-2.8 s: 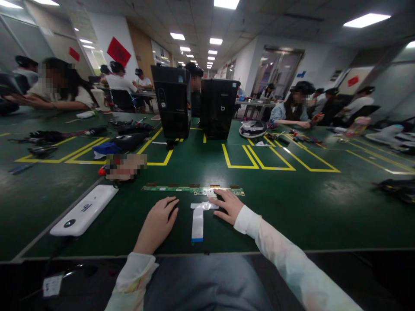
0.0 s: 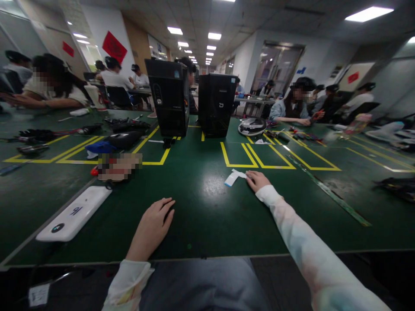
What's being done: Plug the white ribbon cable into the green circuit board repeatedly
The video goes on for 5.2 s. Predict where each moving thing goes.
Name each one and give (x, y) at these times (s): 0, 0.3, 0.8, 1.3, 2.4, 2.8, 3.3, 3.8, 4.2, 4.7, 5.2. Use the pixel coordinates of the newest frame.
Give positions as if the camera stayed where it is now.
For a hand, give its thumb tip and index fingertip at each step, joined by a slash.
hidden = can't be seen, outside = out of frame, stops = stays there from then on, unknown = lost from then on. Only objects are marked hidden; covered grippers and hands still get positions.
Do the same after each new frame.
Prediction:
white ribbon cable: (233, 176) (192, 197) (181, 220) stops
long green circuit board: (319, 183) (319, 183) (319, 183) (319, 183) (311, 188) (305, 186) (276, 179) (213, 181) (192, 186) (186, 187) (187, 187)
right hand: (247, 179)/(245, 174) (209, 195)/(204, 188) (202, 212)/(194, 201) (280, 177)/(288, 174) (324, 203)/(337, 203) (319, 200)/(328, 200) (302, 193)/(304, 186) (243, 190)/(243, 180) (219, 200)/(222, 186) (219, 196)/(217, 187) (217, 200)/(214, 189)

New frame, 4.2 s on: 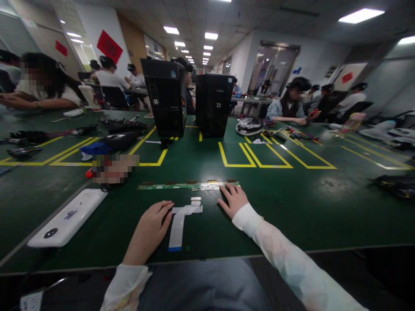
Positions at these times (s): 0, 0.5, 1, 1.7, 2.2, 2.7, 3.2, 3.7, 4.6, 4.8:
white ribbon cable: (179, 222) (179, 222) (179, 222) (191, 208) (193, 205) (194, 205) (194, 206) (198, 205) (194, 215) (194, 215)
left hand: (172, 213)/(174, 204) (172, 212)/(175, 204) (173, 212)/(175, 203) (207, 214)/(208, 203) (213, 210)/(211, 199) (212, 209)/(212, 200) (211, 208)/(213, 200) (207, 206)/(213, 199) (217, 225)/(213, 209) (217, 223)/(214, 209)
right hand: (218, 200)/(220, 187) (218, 197)/(215, 187) (215, 200)/(212, 190) (213, 203)/(212, 191) (214, 202)/(211, 190) (213, 205)/(211, 191) (213, 206)/(211, 191) (215, 206)/(211, 191) (217, 215)/(213, 199) (218, 215)/(213, 200)

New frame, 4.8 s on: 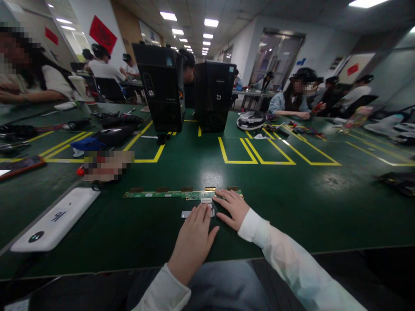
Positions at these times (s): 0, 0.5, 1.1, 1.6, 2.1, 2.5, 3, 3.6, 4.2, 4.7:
white ribbon cable: (193, 215) (193, 216) (193, 216) (192, 216) (192, 215) (195, 221) (191, 225) (191, 225) (215, 223) (277, 202)
long green circuit board: (184, 194) (184, 194) (184, 194) (183, 194) (184, 193) (183, 194) (184, 195) (184, 195) (199, 194) (272, 181)
left hand: (216, 224)/(213, 209) (213, 223)/(212, 207) (211, 219)/(211, 207) (211, 218)/(212, 206) (212, 217)/(213, 206) (195, 213)/(196, 200) (166, 214)/(168, 204) stops

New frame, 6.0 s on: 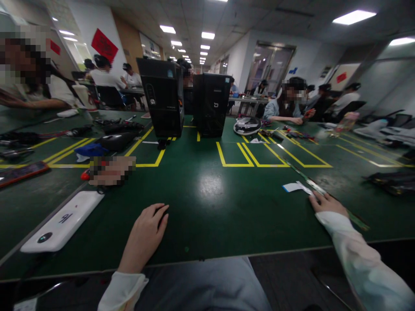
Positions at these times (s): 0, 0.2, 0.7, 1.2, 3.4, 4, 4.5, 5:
white ribbon cable: (295, 187) (294, 182) (296, 185) (262, 179) (178, 218) stops
long green circuit board: (316, 187) (315, 183) (315, 183) (315, 183) (315, 184) (305, 191) (299, 189) (266, 182)
right hand: (310, 194)/(315, 192) (307, 190)/(314, 189) (305, 189)/(311, 190) (274, 183)/(272, 179) (313, 188)/(323, 190) (322, 209)/(330, 203) (322, 207)/(331, 207) (299, 200)/(297, 190)

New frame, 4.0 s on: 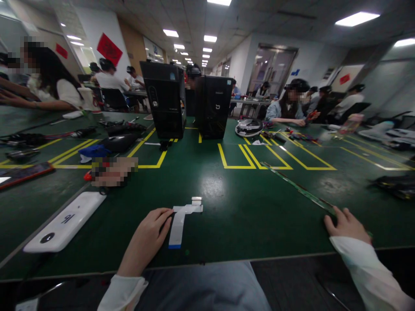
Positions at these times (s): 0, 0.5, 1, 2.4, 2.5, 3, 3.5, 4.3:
white ribbon cable: (179, 220) (179, 220) (179, 220) (179, 220) (179, 220) (179, 220) (192, 207) (190, 209)
long green circuit board: (307, 194) (301, 192) (267, 184) (183, 185) (183, 185) (185, 185) (184, 190) hidden
left hand: (171, 220)/(173, 212) (171, 220)/(174, 212) (170, 220)/(173, 212) (171, 220)/(174, 213) (171, 220)/(174, 212) (174, 220)/(178, 212) (198, 213)/(200, 204) (212, 215)/(206, 201)
right hand: (326, 213)/(334, 207) (325, 210)/(335, 211) (302, 203)/(299, 193) (216, 195)/(213, 186) (217, 191)/(213, 185) (214, 199)/(210, 189) (213, 207)/(209, 195) unknown

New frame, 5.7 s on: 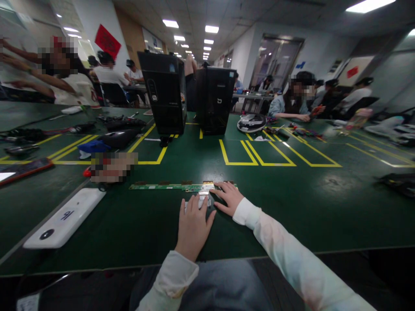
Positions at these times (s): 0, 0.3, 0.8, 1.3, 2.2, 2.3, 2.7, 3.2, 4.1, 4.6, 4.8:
white ribbon cable: (195, 206) (195, 206) (194, 205) (194, 205) (192, 206) (193, 205) (194, 205) (193, 205) (193, 222) (192, 229) (192, 228)
long green circuit board: (184, 187) (184, 187) (184, 187) (185, 187) (183, 187) (183, 187) (183, 187) (184, 187) (183, 200) stops
left hand: (213, 210)/(208, 198) (212, 211)/(208, 200) (211, 210)/(208, 199) (209, 209)/(208, 199) (207, 210)/(208, 199) (207, 210)/(209, 199) (209, 209)/(208, 198) (208, 208)/(208, 197) (215, 233)/(213, 215) (218, 238)/(215, 215) (221, 240)/(215, 215)
right hand: (215, 204)/(210, 191) (215, 204)/(210, 191) (215, 204)/(210, 191) (214, 205)/(210, 191) (215, 204)/(210, 190) (215, 205)/(209, 190) (215, 205)/(209, 190) (216, 205)/(210, 190) (222, 219)/(213, 204) (223, 224)/(213, 205) (223, 224)/(213, 204)

